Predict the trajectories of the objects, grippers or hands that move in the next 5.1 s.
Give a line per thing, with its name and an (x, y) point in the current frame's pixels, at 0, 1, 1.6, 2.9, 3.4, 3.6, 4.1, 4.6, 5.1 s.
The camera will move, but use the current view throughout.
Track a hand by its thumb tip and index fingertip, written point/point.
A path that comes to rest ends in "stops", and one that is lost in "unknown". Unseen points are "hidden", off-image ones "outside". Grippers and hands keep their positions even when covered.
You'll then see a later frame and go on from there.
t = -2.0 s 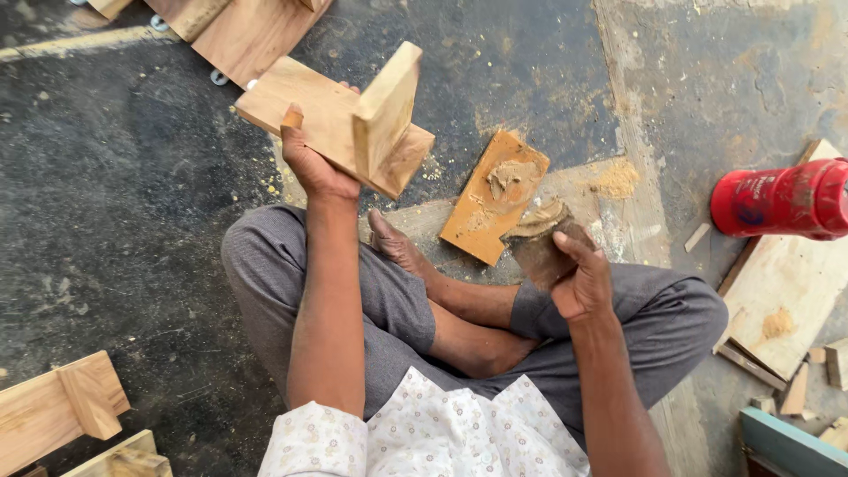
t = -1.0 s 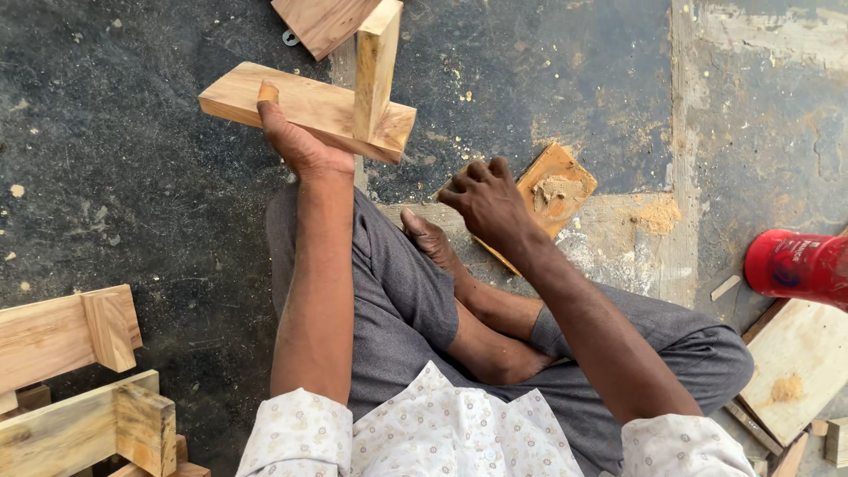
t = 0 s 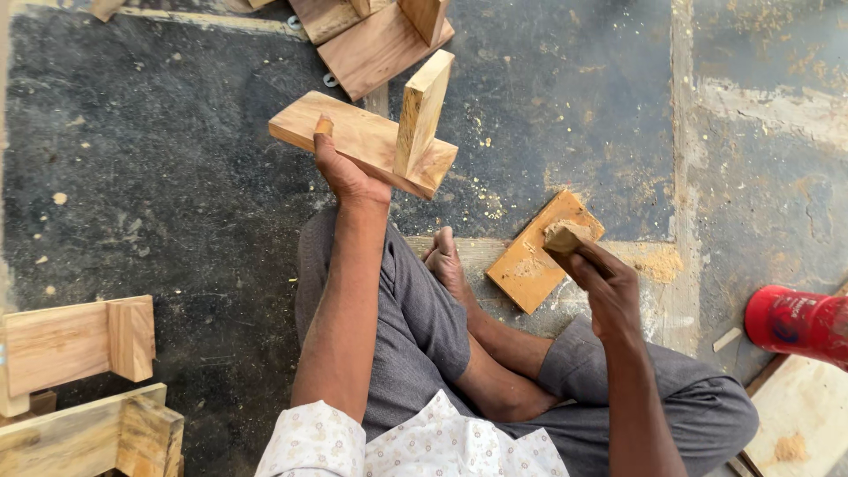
light wooden wall shelf: (371, 139) outside outside hidden hidden hidden hidden hidden hidden
reddish-grained wooden wall shelf: (386, 45) (386, 45) (386, 45) (386, 45) (385, 25) (399, 29) (423, 60) (466, 86) (468, 148)
flat metal putty scraper: (564, 242) hidden hidden (599, 239) (581, 260) (568, 259) (561, 247) (586, 246) (602, 257)
left hand: (320, 128)/(337, 109) outside outside (143, 192)/(127, 170) (374, 67)/(326, 20) (402, 109)/(356, 63) (456, 80)/(400, 54) (482, 90)/(447, 55) (464, 121)/(446, 120)
right hand: (574, 260)/(576, 240) (468, 183)/(391, 174) (463, 173)/(393, 155) (613, 241)/(615, 217) (593, 262)/(594, 246) (580, 252)/(579, 237) (570, 248)/(567, 232) (597, 248)/(595, 227) (616, 263)/(619, 240)

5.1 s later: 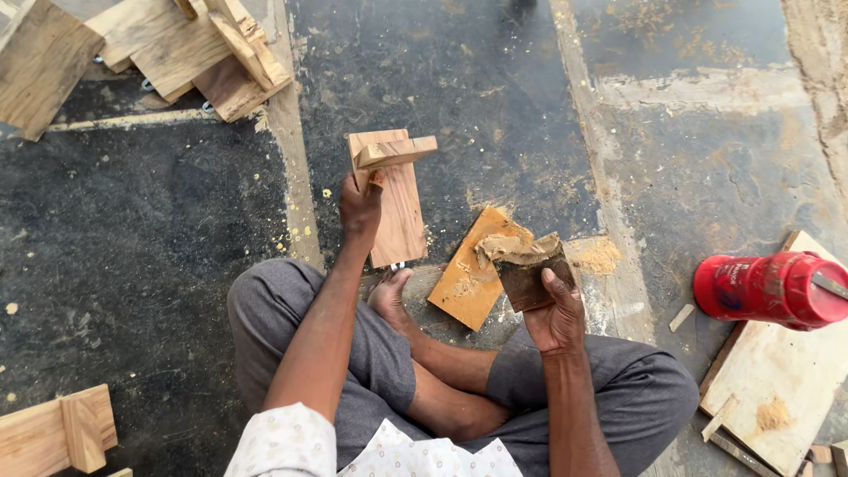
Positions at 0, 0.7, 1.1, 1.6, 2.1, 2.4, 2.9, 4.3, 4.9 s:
flat metal putty scraper: (533, 272) (431, 170) (402, 166) (391, 154) (405, 137) (373, 166) (421, 122) (438, 149) (551, 218)
right hand: (546, 275)/(547, 252) (436, 183)/(427, 162) (405, 187)/(386, 169) (408, 154)/(390, 154) (412, 142)/(398, 137) (390, 162)/(376, 161) (432, 124)/(425, 125) (451, 150)/(431, 146) (547, 214)/(543, 199)

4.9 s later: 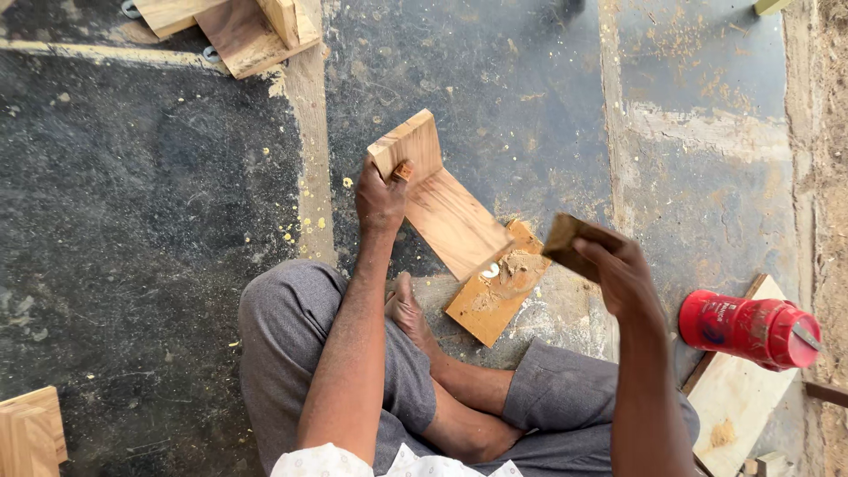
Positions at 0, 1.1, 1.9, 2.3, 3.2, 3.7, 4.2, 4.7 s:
reddish-grained wooden wall shelf: (440, 201) (436, 269) (439, 270) (430, 273) (445, 273) (434, 281) (443, 265) (433, 264)
flat metal putty scraper: (578, 246) (516, 247) (526, 275) (520, 272) (511, 225) (545, 302) (514, 331) (452, 261)
left hand: (413, 158)/(386, 153) (469, 235)/(462, 238) (475, 236)/(470, 234) (475, 218)/(468, 231) (462, 239)/(466, 230) (478, 223)/(472, 203) (465, 218)/(451, 208) (450, 199)/(449, 202)
right hand: (576, 242)/(571, 225) (511, 274)/(490, 260) (535, 286)/(524, 270) (527, 286)/(515, 267) (496, 264)/(491, 258) (546, 308)/(540, 291) (520, 329)/(518, 317) (461, 276)/(451, 254)

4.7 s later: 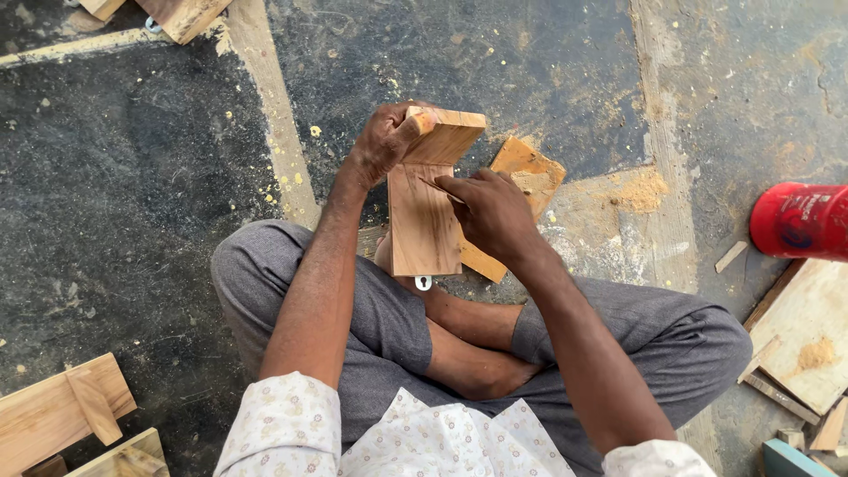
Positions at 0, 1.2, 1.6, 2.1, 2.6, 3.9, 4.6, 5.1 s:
reddish-grained wooden wall shelf: (424, 196) (437, 194) (431, 208) (431, 205) (436, 196) (451, 201) (446, 197) (443, 209)
flat metal putty scraper: (443, 189) (465, 198) (443, 195) (444, 189) (463, 177) (467, 175) (452, 213) (454, 177)
left hand: (425, 117)/(436, 123) (469, 134)/(467, 113) (467, 134)/(466, 118) (468, 133)/(468, 118) (467, 134)/(465, 113) (487, 150)/(486, 124) stops
right hand: (455, 205)/(441, 182) (483, 193)/(438, 201) (450, 202)/(423, 190) (463, 188)/(424, 178) (478, 179)/(450, 167) (470, 186)/(456, 173) (468, 209)/(436, 202) (466, 193)/(453, 185)

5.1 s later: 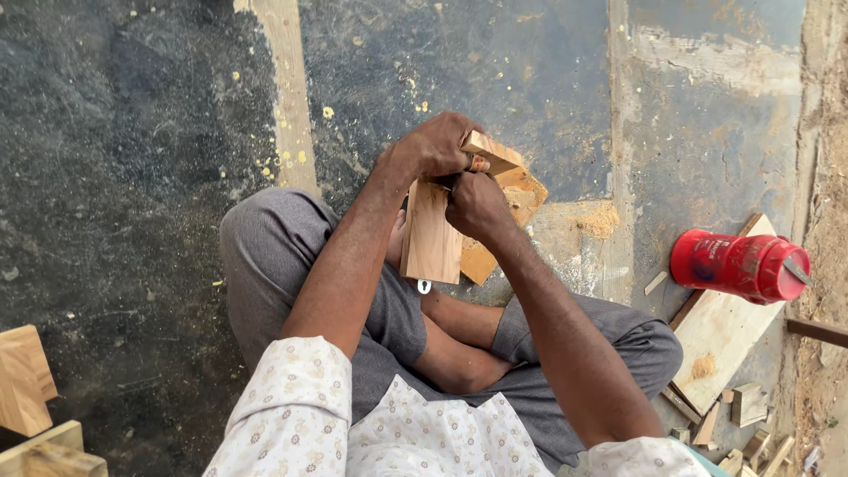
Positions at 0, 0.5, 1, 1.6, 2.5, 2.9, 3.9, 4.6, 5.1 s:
reddish-grained wooden wall shelf: (435, 215) (431, 213) (441, 211) (431, 212) (438, 216) (438, 220) (417, 197) (452, 201) (417, 170)
flat metal putty scraper: (445, 187) (432, 191) (455, 189) (443, 184) (475, 282) (445, 244) (541, 268) (549, 199) (505, 153)
left hand: (483, 169)/(485, 145) (470, 165)/(480, 151) (480, 166)/(483, 138) (481, 170)/(483, 149) (470, 164)/(487, 152) (487, 180)/(488, 163) (410, 196)/(391, 187) (418, 190)/(405, 177) (421, 101)/(399, 97)
right hand: (454, 203)/(442, 194) (453, 213)/(432, 184) (461, 199)/(440, 182) (451, 199)/(438, 181) (493, 285)/(471, 256) (469, 266)/(441, 246) (540, 269)/(542, 251) (553, 197)/(560, 185) (513, 157)/(519, 142)

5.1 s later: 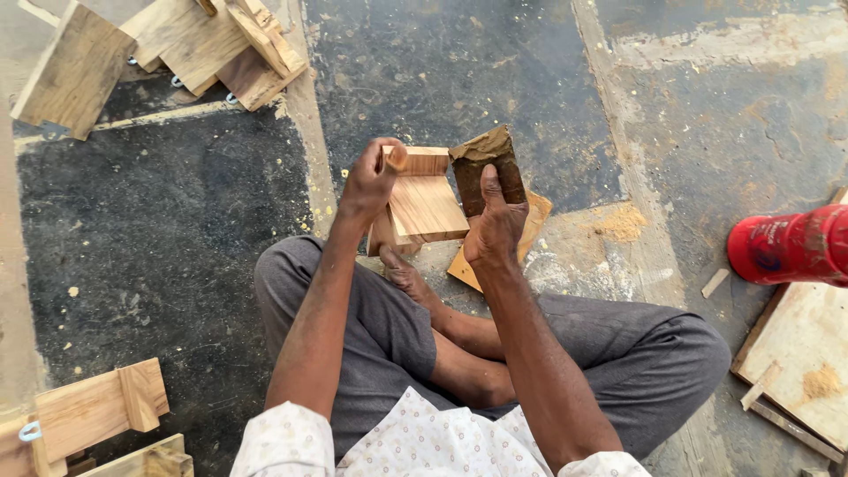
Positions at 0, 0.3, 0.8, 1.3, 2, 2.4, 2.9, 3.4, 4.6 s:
reddish-grained wooden wall shelf: (417, 201) (395, 186) (393, 189) (403, 187) (418, 188) (414, 189) (409, 188) (409, 187) (430, 201)
flat metal putty scraper: (486, 170) (496, 178) (440, 153) (475, 115) (448, 207) (470, 198) (474, 201) (451, 236) (539, 260)
left hand: (402, 143)/(396, 147) (382, 103)/(382, 137) (380, 112)/(388, 134) (389, 112)/(389, 141) (379, 135)/(379, 156) (375, 133)/(377, 156) (365, 129)/(371, 154) (364, 131)/(370, 151) (454, 240)/(446, 221)
right hand: (492, 171)/(498, 158) (502, 191)/(501, 171) (444, 163)/(424, 147) (489, 137)/(471, 119) (448, 228)/(446, 209) (472, 213)/(472, 189) (477, 206)/(471, 192) (450, 250)/(444, 227) (543, 267)/(537, 250)

